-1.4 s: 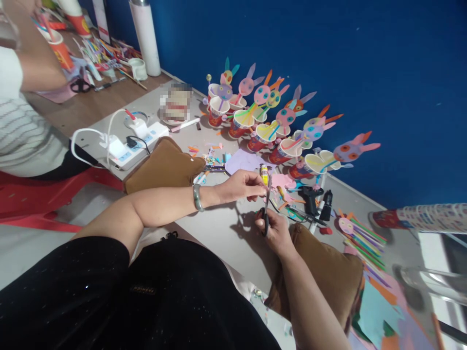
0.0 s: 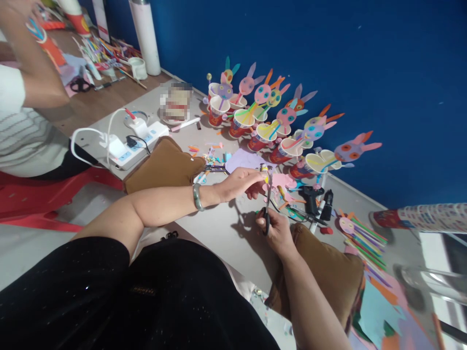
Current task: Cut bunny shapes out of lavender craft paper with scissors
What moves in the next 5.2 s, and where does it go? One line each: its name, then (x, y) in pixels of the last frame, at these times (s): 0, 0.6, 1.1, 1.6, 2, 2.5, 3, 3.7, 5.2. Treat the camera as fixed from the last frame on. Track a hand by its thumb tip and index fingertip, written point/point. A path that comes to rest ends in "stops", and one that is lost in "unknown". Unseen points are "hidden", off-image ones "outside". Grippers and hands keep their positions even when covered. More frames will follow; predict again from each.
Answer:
black-handled scissors: (268, 207) (267, 207) (268, 207) (267, 207) (268, 208) (267, 208) (268, 207) (268, 207) (324, 210)
left hand: (268, 175)/(263, 189) (268, 191)/(263, 192) (268, 191)/(262, 191) (268, 189)/(262, 191) (268, 192)/(262, 192) (267, 188)/(262, 190) stops
right hand: (253, 217)/(259, 223) (254, 217)/(258, 222) (253, 217)/(258, 223) (254, 217)/(259, 223) (253, 218)/(258, 223) (253, 218)/(259, 223) (254, 216)/(259, 223) (254, 216)/(259, 223) (301, 206)/(292, 218)

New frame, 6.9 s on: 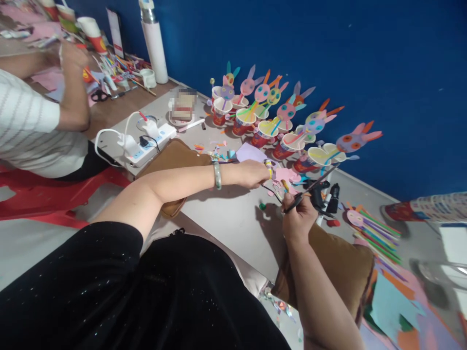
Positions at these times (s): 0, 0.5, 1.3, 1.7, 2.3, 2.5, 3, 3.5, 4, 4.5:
black-handled scissors: (305, 193) (309, 192) (281, 196) (282, 197) (280, 196) (281, 195) (293, 192) (286, 194) (272, 197) (271, 231)
small pale paper cutout: hidden hidden (269, 197) (266, 198) (264, 198) (264, 196) (264, 171) (266, 175) (269, 183) (266, 175)
left hand: (258, 184)/(260, 184) (274, 190)/(272, 193) (265, 199)/(266, 200) (264, 201)/(260, 202) (262, 199)/(262, 201) (263, 197)/(261, 198) (264, 171)/(262, 172) (271, 178)/(263, 178) (271, 184)/(265, 185) (271, 176)/(262, 178)
right hand: (286, 193)/(286, 205) (287, 193)/(290, 206) (263, 199)/(268, 202) (262, 200)/(268, 202) (261, 199)/(266, 201) (261, 197)/(267, 200) (272, 193)/(273, 201) (269, 201)/(270, 207) (259, 206)/(260, 207) (266, 235)/(277, 239)

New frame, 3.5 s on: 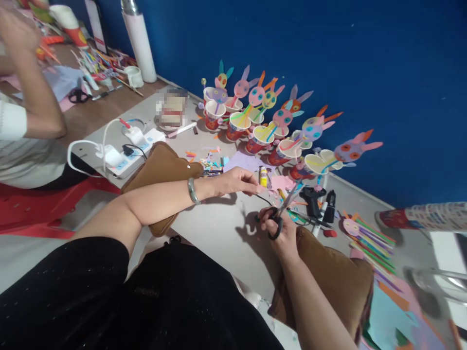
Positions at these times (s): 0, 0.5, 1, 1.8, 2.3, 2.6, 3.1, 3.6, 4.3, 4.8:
black-handled scissors: (282, 209) (267, 211) (266, 249) (254, 265) (288, 208) (278, 209) (265, 201) (271, 209) (276, 197) (279, 197)
right hand: (264, 217)/(265, 221) (254, 223)/(254, 221) (261, 253)/(272, 258) (250, 269)/(262, 280) (271, 206)/(265, 216) (262, 212)/(261, 217) (253, 201)/(253, 211) (253, 212)/(262, 222) (273, 201)/(280, 203) (276, 198)/(284, 201)

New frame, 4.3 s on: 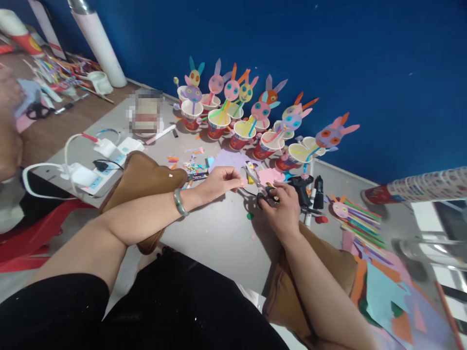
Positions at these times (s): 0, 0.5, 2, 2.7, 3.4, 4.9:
black-handled scissors: (264, 193) (267, 192) (248, 205) stops
right hand: (262, 197)/(268, 198) (264, 193)/(272, 196) (237, 216)/(241, 220) stops

